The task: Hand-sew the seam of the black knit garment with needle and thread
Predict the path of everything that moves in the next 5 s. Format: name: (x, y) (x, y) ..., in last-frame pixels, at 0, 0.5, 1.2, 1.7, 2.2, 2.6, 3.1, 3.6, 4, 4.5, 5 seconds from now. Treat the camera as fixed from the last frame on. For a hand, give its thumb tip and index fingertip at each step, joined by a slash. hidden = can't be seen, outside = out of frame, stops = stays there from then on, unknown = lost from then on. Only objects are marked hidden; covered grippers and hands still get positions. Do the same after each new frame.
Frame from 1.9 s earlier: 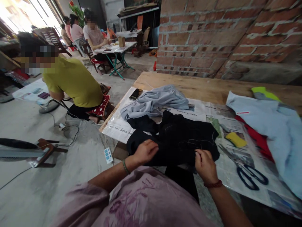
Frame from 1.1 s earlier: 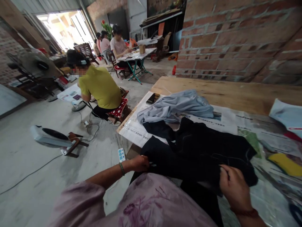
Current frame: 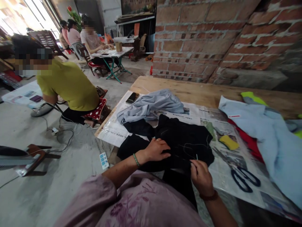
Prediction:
sewing needle with thread: (197, 157) (197, 159) (198, 159) (196, 159) (195, 160) (194, 161) (194, 155) (174, 155) (173, 157) (172, 159) (172, 159)
left hand: (169, 155)/(170, 150) (162, 159)/(163, 160) (164, 159)/(164, 160) (167, 161)/(166, 160) (164, 158)/(165, 158) (164, 157)/(168, 152) (166, 158)/(168, 157) (165, 159)/(169, 159) (165, 159)/(168, 160) (165, 159)/(168, 159) (167, 164)/(170, 160)
right hand: (192, 165)/(189, 160) (193, 167)/(190, 162) (193, 168)/(190, 163) (192, 166)/(189, 162) (191, 168)/(189, 164) (190, 168)/(188, 164) (201, 164)/(195, 156) (180, 153)/(175, 154) (181, 155)/(174, 157) (180, 157)/(175, 161) (178, 158)/(172, 160)

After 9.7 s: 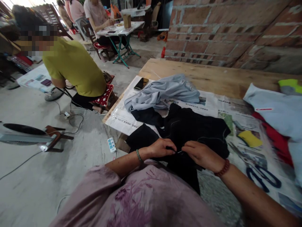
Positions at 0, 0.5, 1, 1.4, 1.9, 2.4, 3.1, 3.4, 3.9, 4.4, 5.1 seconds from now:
left hand: (174, 153)/(177, 152) (176, 153)/(178, 153) (175, 153)/(179, 154) (175, 153)/(178, 154) (175, 151)/(178, 152) (176, 152)/(179, 152) (175, 152)/(178, 152) (176, 155)/(179, 155) (178, 158)/(180, 157) stops
right hand: (188, 150)/(182, 153) (187, 151)/(178, 153) (184, 151)/(179, 155) (182, 148)/(179, 146) (179, 144)/(180, 147) (178, 145)/(179, 149) (178, 145)/(180, 150) (183, 149)/(183, 153) (185, 148)/(184, 152) (184, 149)/(183, 154) (181, 150)/(181, 155)

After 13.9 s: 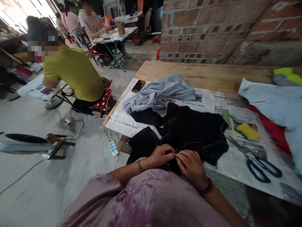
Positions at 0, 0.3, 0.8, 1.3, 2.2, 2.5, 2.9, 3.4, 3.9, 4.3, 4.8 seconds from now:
sewing needle with thread: (176, 152) (177, 152) (177, 157) (186, 150) (176, 153) (176, 155) (177, 157) (178, 157) stops
right hand: (178, 158)/(175, 156) (191, 157)/(187, 148) (181, 161)/(175, 156) (191, 149)/(188, 149) (178, 160)/(177, 157) (179, 158)/(177, 157) (181, 160)/(178, 160) (181, 159)/(178, 157) (180, 159)/(178, 159) (184, 161)/(181, 159) (183, 163)/(180, 162)

